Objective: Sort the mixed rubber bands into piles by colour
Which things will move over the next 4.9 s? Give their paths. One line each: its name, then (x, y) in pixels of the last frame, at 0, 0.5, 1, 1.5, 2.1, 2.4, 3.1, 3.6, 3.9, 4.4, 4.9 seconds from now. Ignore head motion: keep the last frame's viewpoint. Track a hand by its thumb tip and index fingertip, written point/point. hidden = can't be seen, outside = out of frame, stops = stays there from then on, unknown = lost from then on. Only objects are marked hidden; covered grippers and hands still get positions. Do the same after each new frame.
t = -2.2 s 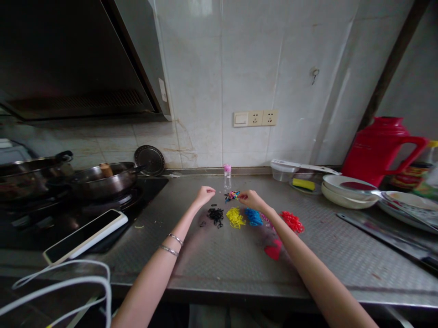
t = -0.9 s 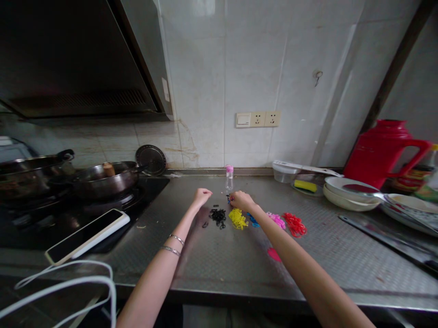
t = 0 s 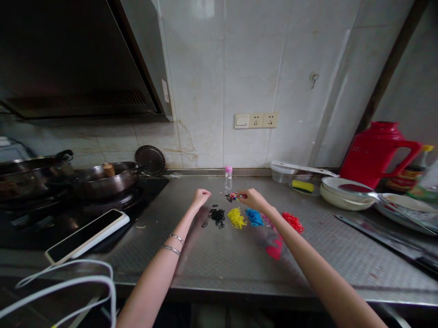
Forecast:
blue rubber band: (238, 196) (256, 209) (262, 214) (243, 211) (255, 212) hidden hidden hidden hidden hidden hidden
black rubber band: hidden hidden hidden hidden (225, 199) (227, 200) (220, 198) (214, 205) stops
left hand: (209, 195)/(212, 195) (220, 198)/(221, 199) (234, 202)/(231, 202) (228, 199)/(229, 201) (223, 199)/(225, 201) (227, 200)/(226, 202) (218, 198)/(220, 200) (212, 205)/(213, 206) (208, 205)/(211, 204) (201, 203)/(204, 202) (200, 203)/(203, 202)
right hand: (240, 198)/(237, 198) (259, 212)/(252, 208) (264, 215)/(259, 215) (249, 213)/(242, 210) (258, 214)/(251, 214) (262, 214)/(255, 213) (264, 215)/(258, 214) (255, 210)/(249, 209) (246, 203)/(242, 201) (231, 196)/(228, 197) (228, 198)/(226, 197)

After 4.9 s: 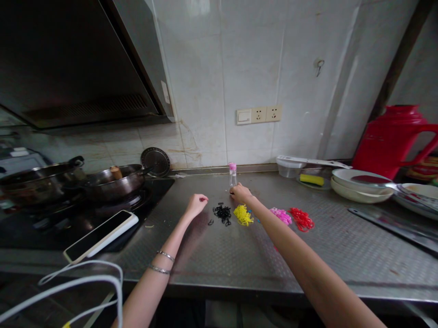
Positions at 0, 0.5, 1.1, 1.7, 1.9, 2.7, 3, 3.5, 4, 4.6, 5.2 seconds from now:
black rubber band: hidden (232, 193) (233, 188) (220, 204) (221, 205) hidden hidden hidden hidden hidden hidden
yellow rubber band: hidden hidden hidden hidden hidden hidden hidden hidden (241, 193) (241, 192) (239, 209)
left hand: (206, 201)/(209, 201) (207, 203)/(211, 203) (209, 203)/(212, 203) (209, 204)/(212, 203) (209, 204)/(212, 203) (224, 196)/(226, 196) (238, 195)/(239, 196) (243, 196)/(242, 198) (239, 194)/(241, 196) (240, 191)/(241, 194) (239, 210)/(240, 209)
right hand: (233, 195)/(231, 195) (236, 195)/(232, 193) (238, 188)/(233, 183) (226, 205)/(220, 202) (232, 200)/(226, 198) (276, 197)/(272, 192) (278, 198)/(272, 192) (276, 198)/(270, 193) stops

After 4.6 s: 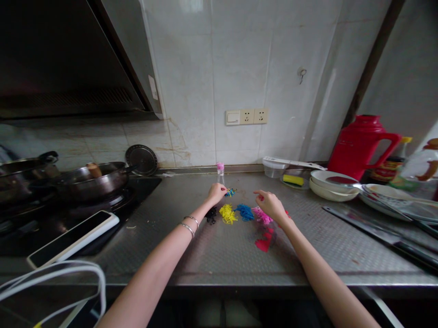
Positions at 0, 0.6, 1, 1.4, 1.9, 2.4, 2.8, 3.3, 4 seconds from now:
yellow rubber band: (228, 191) (225, 208) hidden hidden hidden hidden hidden hidden hidden
yellow rubber band: hidden hidden hidden hidden hidden hidden (235, 190) (234, 190) (229, 202)
left hand: (227, 191)/(227, 194) (224, 209)/(225, 209) (213, 199)/(214, 201) (210, 197)/(210, 198) stops
right hand: (259, 199)/(254, 194) (258, 200)/(254, 195) (257, 199)/(252, 195) (246, 190)/(242, 186) (241, 192)/(236, 189) (240, 193)/(235, 191) (237, 191)/(236, 193) (236, 189)/(235, 191) (234, 201)/(229, 201)

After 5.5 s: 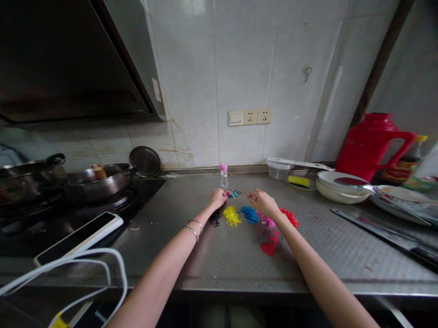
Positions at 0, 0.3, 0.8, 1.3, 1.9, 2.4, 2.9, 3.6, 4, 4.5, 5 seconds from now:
pink rubber band: hidden hidden (226, 194) (224, 192) (232, 195) (232, 196) (222, 194) (235, 195) (262, 211) hidden hidden
left hand: (227, 197)/(227, 198) (228, 196)/(228, 198) (227, 194)/(226, 196) (224, 193)/(224, 194) (231, 196)/(232, 196) (231, 198)/(232, 198) (222, 195)/(222, 196) (237, 194)/(236, 196) (263, 209)/(262, 209) (225, 197)/(226, 194) (203, 195)/(203, 189)
right hand: (252, 199)/(248, 198) (256, 196)/(251, 195) (259, 195)/(254, 193) (255, 196)/(251, 194) (233, 201)/(231, 193) (235, 201)/(234, 200) (235, 201)/(233, 201) (253, 192)/(249, 190) (276, 191)/(270, 189) (269, 193)/(263, 191) (254, 196)/(250, 193)

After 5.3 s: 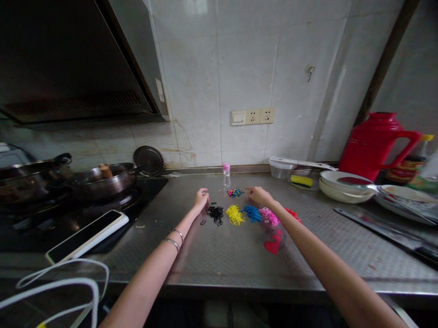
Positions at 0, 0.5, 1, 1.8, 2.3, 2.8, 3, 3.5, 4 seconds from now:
left hand: (207, 196)/(208, 190) (207, 197)/(210, 191) (207, 197)/(210, 192) (209, 194)/(211, 195) (221, 194)/(221, 195) (232, 191)/(231, 194) (232, 192)/(231, 194) (226, 190)/(226, 191) (227, 190)/(227, 191)
right hand: (251, 195)/(246, 190) (245, 192)/(243, 192) (239, 190)/(238, 190) (245, 200)/(239, 197) (253, 196)/(248, 193) (257, 195)/(251, 193) (257, 196)/(252, 194) (257, 196)/(252, 194) (247, 195)/(243, 193)

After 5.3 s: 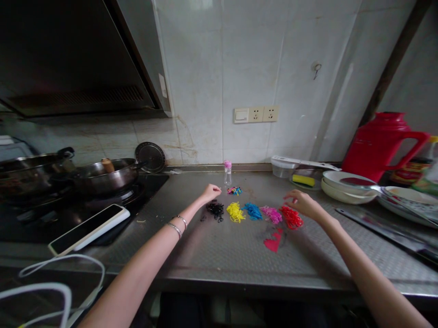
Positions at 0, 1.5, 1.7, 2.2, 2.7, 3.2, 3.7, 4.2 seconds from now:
pink rubber band: hidden (228, 191) (226, 191) (233, 198) (265, 201) hidden hidden hidden
left hand: (221, 193)/(223, 193) (228, 191)/(228, 192) (226, 191)/(226, 192) (231, 201)/(234, 200) (226, 199)/(229, 197) (218, 197)/(220, 195) (228, 194)/(227, 195) (232, 192)/(229, 194)
right hand: (286, 201)/(283, 199) (250, 194)/(245, 193) (246, 195)/(241, 191) (237, 201)/(233, 200) (265, 199)/(263, 200) stops

